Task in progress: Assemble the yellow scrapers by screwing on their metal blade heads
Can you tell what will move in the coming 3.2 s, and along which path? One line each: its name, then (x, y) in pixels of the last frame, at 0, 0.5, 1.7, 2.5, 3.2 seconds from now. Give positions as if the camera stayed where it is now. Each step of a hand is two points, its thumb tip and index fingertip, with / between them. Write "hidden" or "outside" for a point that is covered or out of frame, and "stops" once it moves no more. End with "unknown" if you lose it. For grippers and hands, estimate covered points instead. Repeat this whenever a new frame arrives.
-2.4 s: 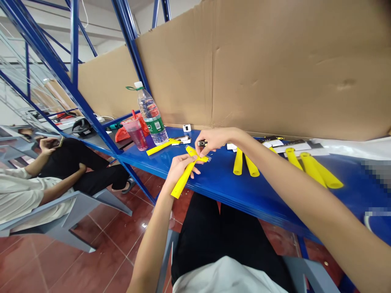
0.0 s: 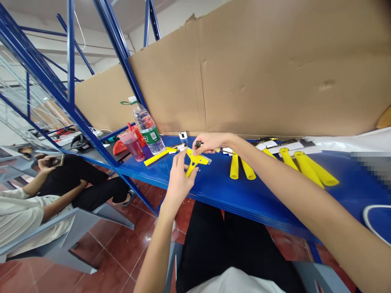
yellow T-shaped scraper: (191, 168) (195, 162) (176, 174) (171, 170) (187, 172)
black and yellow screwdriver: (199, 144) (201, 143) (202, 128) (209, 152) (202, 131)
left hand: (199, 168)/(189, 151) (196, 168)/(204, 157) (173, 161)/(168, 157) (168, 160)/(163, 157) (188, 157)/(183, 155)
right hand: (194, 157)/(197, 154) (196, 154)/(198, 154) (191, 143)/(194, 144) (208, 164)/(210, 162) (198, 144)/(199, 142)

